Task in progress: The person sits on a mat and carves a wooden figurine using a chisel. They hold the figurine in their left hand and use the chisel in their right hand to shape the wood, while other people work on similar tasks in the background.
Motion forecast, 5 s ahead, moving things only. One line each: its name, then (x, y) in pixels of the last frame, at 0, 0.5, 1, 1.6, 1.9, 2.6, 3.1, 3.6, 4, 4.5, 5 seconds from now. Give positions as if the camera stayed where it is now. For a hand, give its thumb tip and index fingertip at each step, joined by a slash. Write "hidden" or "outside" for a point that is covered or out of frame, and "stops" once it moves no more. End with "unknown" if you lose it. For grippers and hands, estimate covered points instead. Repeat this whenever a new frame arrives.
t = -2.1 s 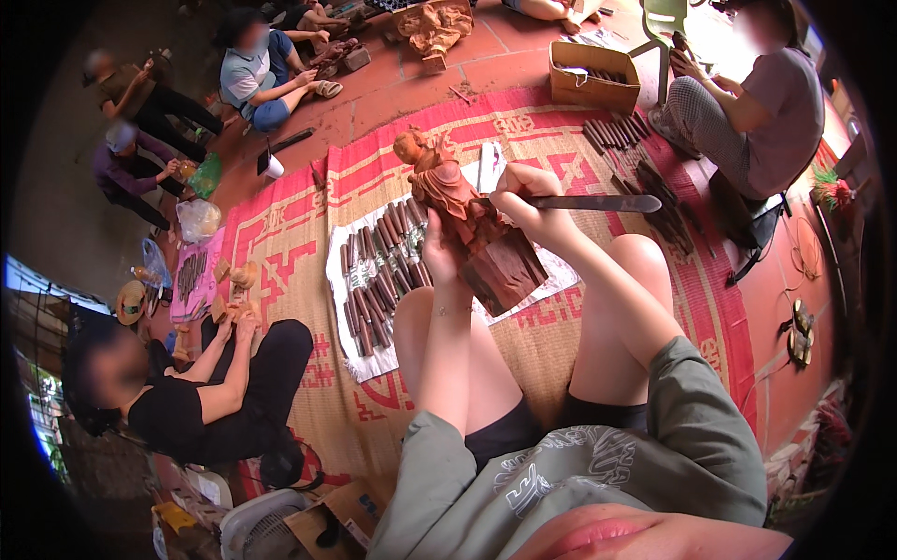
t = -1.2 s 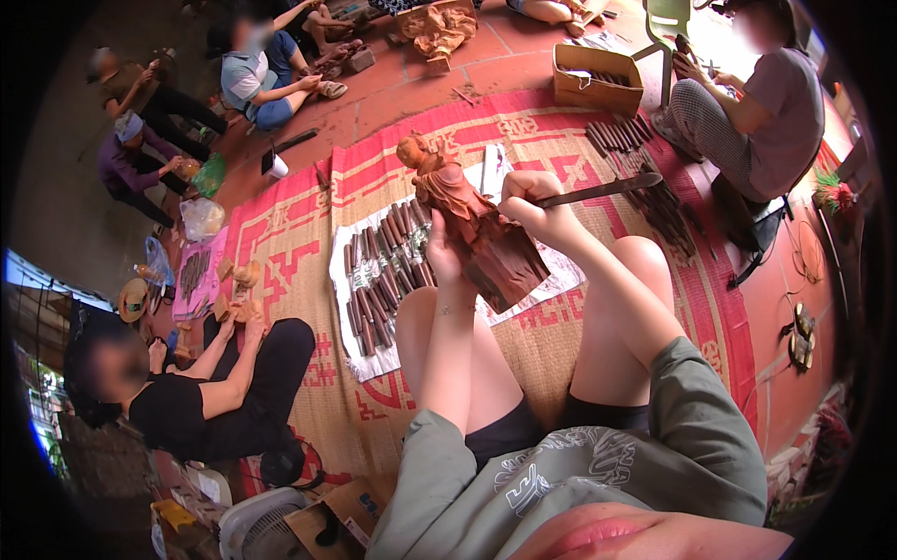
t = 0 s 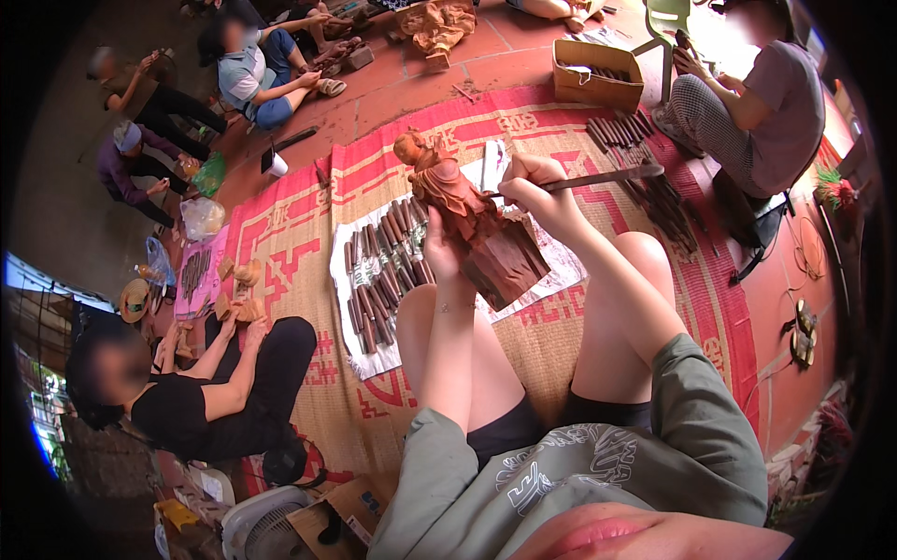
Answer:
right hand: (501, 188)/(521, 196) (504, 196)/(524, 203) (507, 194)/(529, 202) (511, 187)/(531, 198) (507, 193)/(524, 201) (501, 201)/(521, 205) (502, 196)/(520, 202) (507, 194)/(523, 202) (507, 186)/(523, 196) (499, 210)/(516, 212) (500, 195)/(519, 200)

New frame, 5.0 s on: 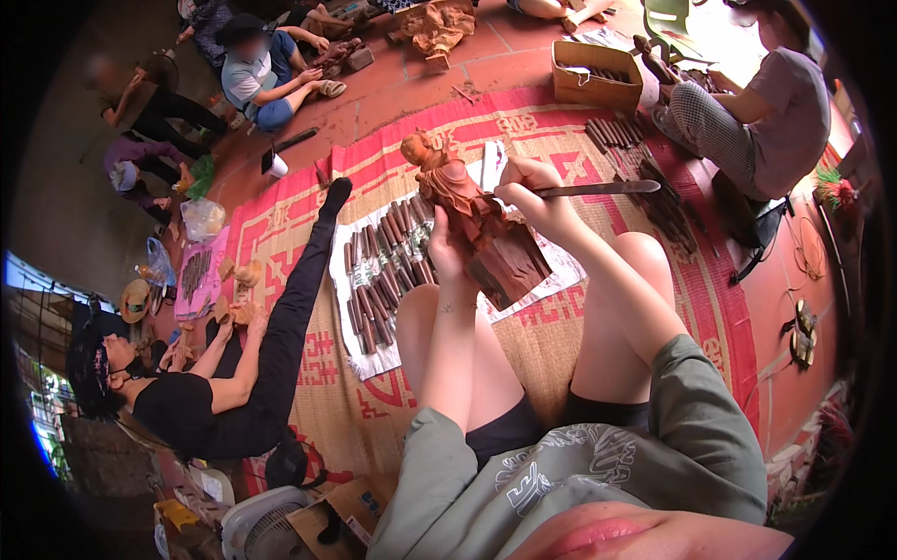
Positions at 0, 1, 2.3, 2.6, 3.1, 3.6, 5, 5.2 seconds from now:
long flat metal chisel: (572, 190) (571, 199) (573, 198) (573, 207) (579, 207) (576, 219) stops

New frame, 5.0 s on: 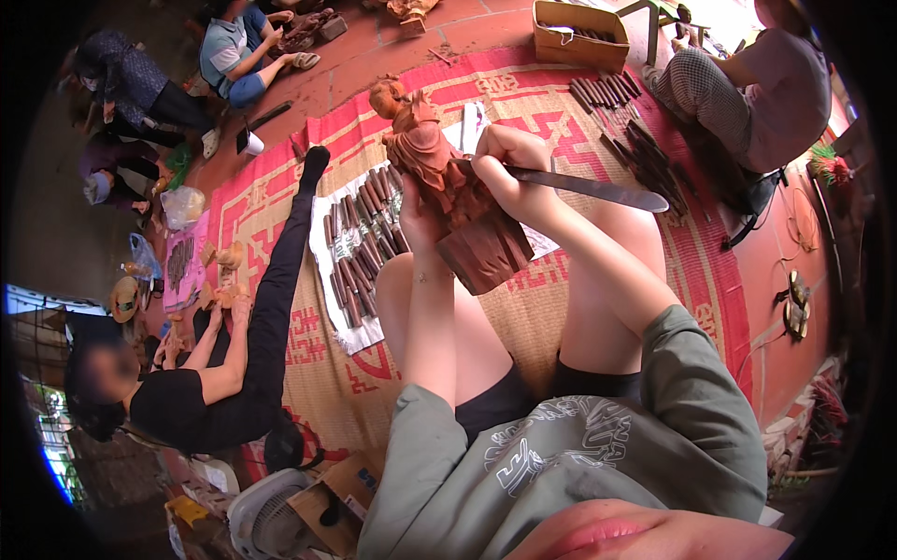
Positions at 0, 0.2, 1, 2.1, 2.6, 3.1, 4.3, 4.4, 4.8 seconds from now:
reddish-brown wooden figurine: (451, 188) (448, 187) (453, 189) (436, 191) (441, 189) (439, 190) (410, 186) (404, 182) (411, 183)
long flat metal chisel: (565, 182) (563, 178) (561, 176) (544, 169) (548, 147) (548, 162) (525, 168) stops
left hand: (387, 179)/(441, 146) (388, 180)/(439, 145) (390, 179)/(445, 148) (387, 179)/(425, 149) (397, 178)/(437, 151) (396, 176)/(436, 148) (364, 194)/(395, 155) (356, 194)/(385, 155) (370, 186)/(399, 158)
right hand: (485, 158)/(504, 168) (486, 157)/(502, 168) (483, 156)/(498, 165) (472, 161)/(493, 166) (478, 155)/(497, 160) (476, 156)/(495, 162) (474, 141)/(467, 151) (469, 150)/(464, 160) (470, 153)/(462, 165)

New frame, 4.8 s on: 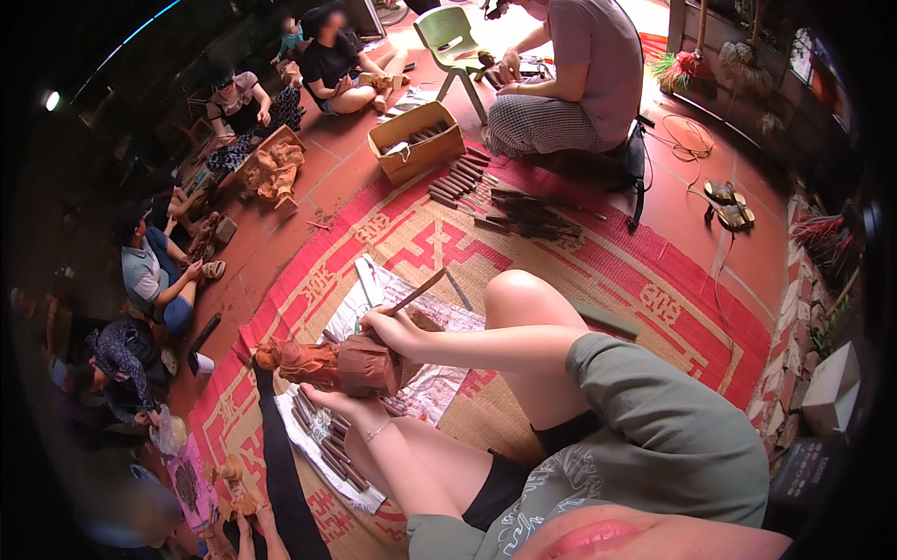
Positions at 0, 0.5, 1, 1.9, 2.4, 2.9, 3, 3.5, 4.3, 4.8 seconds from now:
reddish-brown wooden figurine: (331, 365) (345, 357) (351, 350) (355, 350) (348, 347) (349, 349) (347, 351) (343, 351) (349, 348) (339, 351)
long flat metal chisel: (406, 301) (424, 277) (404, 300) (407, 304) (408, 292) (411, 306) (411, 307) (407, 301) (409, 309) (406, 286)
left hand: (301, 383)/(312, 349) (311, 366)/(334, 334) (329, 354)/(348, 325) (333, 351)/(348, 323) (335, 350)/(337, 328) (330, 352)/(343, 327) (328, 353)/(340, 329) (327, 354)/(332, 326) (330, 350)/(343, 326) (326, 353)/(320, 331)
right hand: (360, 319)/(361, 331) (351, 291)/(356, 310) (350, 338)/(361, 330) (350, 336)/(363, 330) (357, 340)/(371, 332) (350, 339)/(362, 332) (356, 343)/(367, 334) (352, 341)/(363, 334) (346, 337)/(357, 332) (357, 336)/(370, 329)

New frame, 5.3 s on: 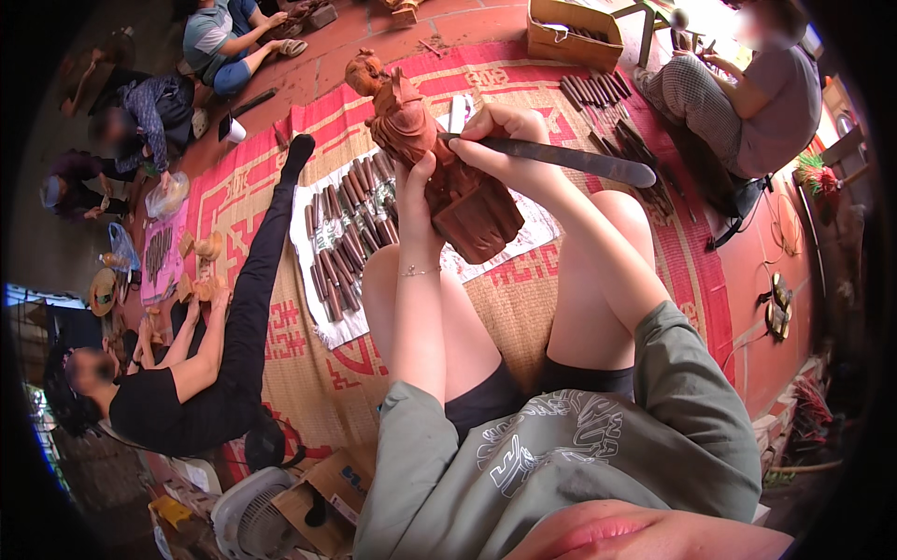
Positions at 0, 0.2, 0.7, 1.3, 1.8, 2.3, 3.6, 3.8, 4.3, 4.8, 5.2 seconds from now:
reddish-brown wooden figurine: (436, 161) (437, 162) (436, 161) (429, 166) (438, 163) (422, 164) stops
long flat metal chisel: (548, 154) (547, 159) (556, 149) (536, 167) (548, 130) (561, 136) (535, 143) (527, 148) (531, 154) (532, 151) (522, 166)
left hand: (419, 153)/(443, 138) (420, 155)/(443, 139) (427, 158)/(418, 131) (413, 161)/(436, 147) (435, 160)/(420, 139) (418, 155)/(407, 135) (407, 159)/(396, 143) (411, 159)/(394, 142) (411, 158)/(412, 142) (406, 159)/(421, 140) (410, 160)/(421, 142)
right hand: (458, 146)/(471, 146) (458, 148)/(474, 148) (473, 159)/(489, 159) (455, 154)/(472, 156) (485, 160)/(503, 158) (486, 150)/(503, 146) (468, 137)/(473, 136) (461, 142)/(468, 141) (458, 147)/(468, 138) (458, 151)/(466, 145) (450, 151)/(462, 148)

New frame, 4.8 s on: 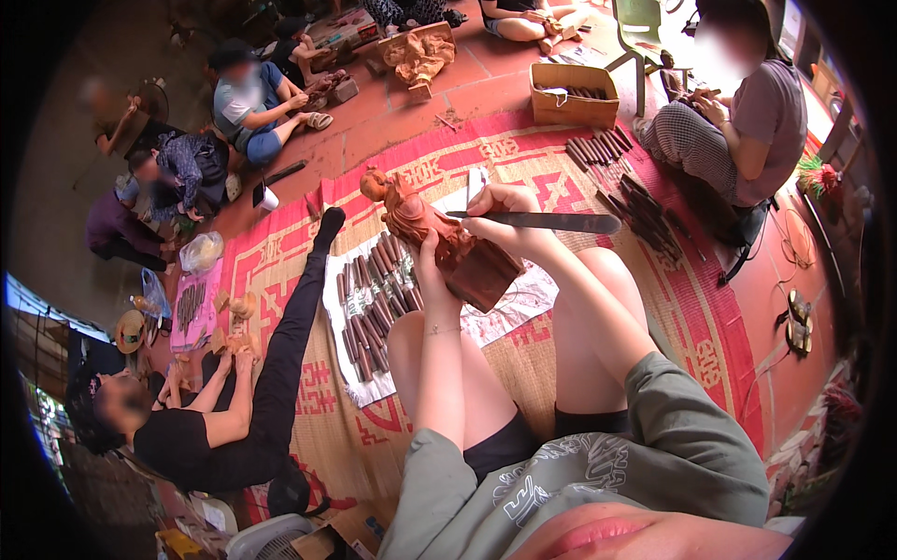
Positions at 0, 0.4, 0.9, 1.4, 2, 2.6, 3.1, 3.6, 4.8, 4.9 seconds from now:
left hand: (428, 233)/(440, 216) (431, 234)/(440, 217) (423, 230)/(450, 217) (432, 232)/(457, 218) (426, 233)/(451, 216) (433, 233)/(460, 219) (447, 230)/(452, 215) (436, 231)/(452, 216) stops
right hand: (470, 224)/(477, 219) (464, 225)/(473, 222) (470, 218)/(487, 217) (463, 222)/(477, 224) (468, 226)/(481, 228) (475, 227)/(491, 226) (484, 220)/(494, 223) (489, 221)/(501, 223) stops

